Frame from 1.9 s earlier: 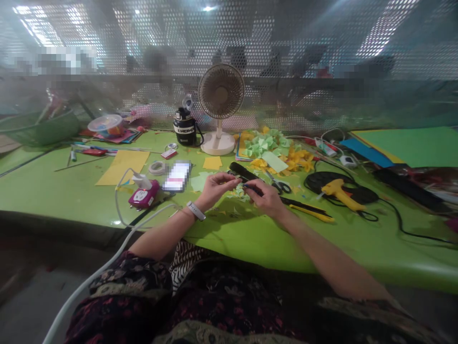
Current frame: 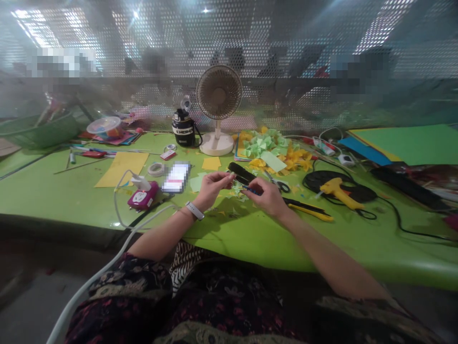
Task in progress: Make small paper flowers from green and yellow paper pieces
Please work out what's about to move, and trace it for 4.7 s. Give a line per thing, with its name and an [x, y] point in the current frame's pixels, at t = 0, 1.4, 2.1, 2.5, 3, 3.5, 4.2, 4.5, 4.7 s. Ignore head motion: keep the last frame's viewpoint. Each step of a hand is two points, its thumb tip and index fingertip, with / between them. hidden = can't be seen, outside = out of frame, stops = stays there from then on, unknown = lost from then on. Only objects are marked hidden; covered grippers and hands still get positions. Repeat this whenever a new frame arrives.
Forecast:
thin blue pen tool: [252, 190] [254, 183] [251, 190] [261, 181] [258, 181] [257, 187] [256, 190] stops
small light green paper strip: [235, 179] [236, 179] [240, 191] [248, 185] [248, 182] [241, 175] stops
left hand: [234, 176]/[232, 178] [236, 178]/[233, 181] [241, 187]/[239, 187] [246, 190]/[246, 185] [246, 188]/[245, 189] [240, 182]/[238, 182] [241, 187]/[241, 185] stops
right hand: [240, 190]/[249, 191] [252, 179]/[256, 181] [241, 192]/[241, 193] [250, 180]/[250, 182] [248, 180]/[250, 183] [247, 183]/[248, 190] [245, 187]/[246, 194] stops

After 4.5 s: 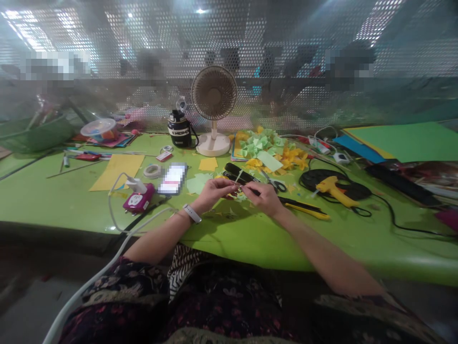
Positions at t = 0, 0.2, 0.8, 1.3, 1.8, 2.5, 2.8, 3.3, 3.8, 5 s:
left hand: [238, 187]/[237, 186] [238, 187]/[237, 186] [237, 186]/[237, 186] [237, 186]/[237, 185] [234, 180]/[230, 186] stops
right hand: [242, 189]/[242, 196] [241, 189]/[242, 196] [241, 191]/[241, 197] [242, 188]/[245, 198] [239, 191]/[238, 186] [238, 190]/[238, 187] [239, 189]/[239, 190] [239, 190]/[239, 190] [237, 193]/[235, 195] [238, 192]/[235, 189]

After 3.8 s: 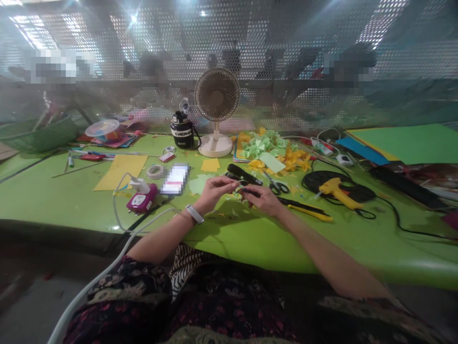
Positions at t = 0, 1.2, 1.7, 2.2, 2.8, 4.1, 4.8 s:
small light green paper strip: [239, 187] [238, 185] [239, 185] [239, 186] [239, 185] [238, 185] [231, 177]
left hand: [237, 185]/[234, 185] [236, 183]/[234, 183] [236, 184]/[236, 181] [237, 185]/[234, 183] [237, 185]/[235, 184] [237, 184]/[235, 184] [231, 176]/[228, 178]

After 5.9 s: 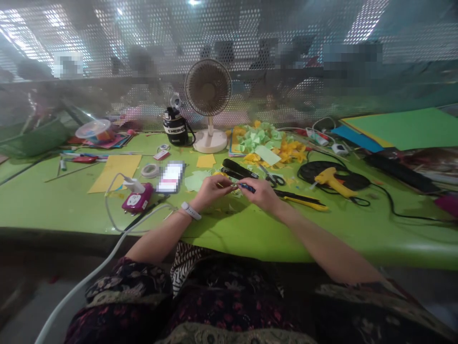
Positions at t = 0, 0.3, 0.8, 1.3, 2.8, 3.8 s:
yellow hot glue gun: [333, 181] [333, 181] [333, 181] [333, 181] [327, 177] [254, 173]
thin blue pen tool: [247, 187] [246, 190] [250, 185] [249, 204] stops
left hand: [237, 188]/[233, 186] [234, 178]/[234, 184] [234, 188]/[228, 190] [218, 175]/[215, 174] [223, 172]/[216, 167] [230, 177]/[220, 172]
right hand: [239, 187]/[234, 185] [240, 191]/[233, 188] [241, 189]/[242, 188] [245, 186]/[249, 188] [325, 182]/[330, 184] [245, 183]/[253, 187]

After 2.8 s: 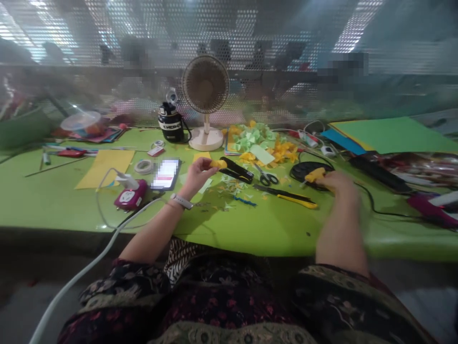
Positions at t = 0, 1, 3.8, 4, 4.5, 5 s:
yellow hot glue gun: [317, 176] [252, 170] [246, 176] stops
left hand: [219, 169]/[212, 164] [227, 174]/[217, 170] stops
right hand: [315, 181]/[319, 183] [241, 180]/[249, 185] [238, 184]/[237, 181] [238, 184]/[239, 183] [238, 184]/[243, 187] [238, 184]/[244, 188]

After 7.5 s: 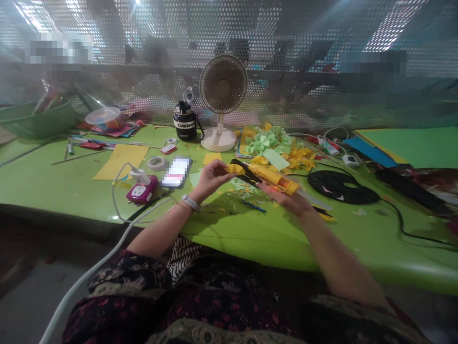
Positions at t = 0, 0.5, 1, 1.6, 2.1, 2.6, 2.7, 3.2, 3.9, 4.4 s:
yellow hot glue gun: [273, 178] [337, 172] [330, 187] stops
folded yellow paper flower: [235, 169] [237, 171] [237, 170] [241, 178] [244, 178] [251, 175] [250, 174] [248, 176] [242, 186] [240, 190]
left hand: [236, 176]/[226, 170] [235, 175]/[227, 171] [233, 174]/[227, 170] [239, 182]/[233, 177] [238, 180]/[234, 171] [225, 201]/[228, 198] [225, 200]/[228, 199] [226, 199]/[230, 199] [234, 192]/[236, 193] [234, 191]/[235, 191]
right hand: [257, 184]/[261, 185] [322, 182]/[333, 181] [323, 187]/[340, 186] [247, 187]/[249, 183] [248, 183]/[250, 186] [254, 180]/[256, 184] [253, 180]/[256, 183] [251, 181]/[254, 185] [247, 190]/[248, 192] [245, 193]/[244, 194]

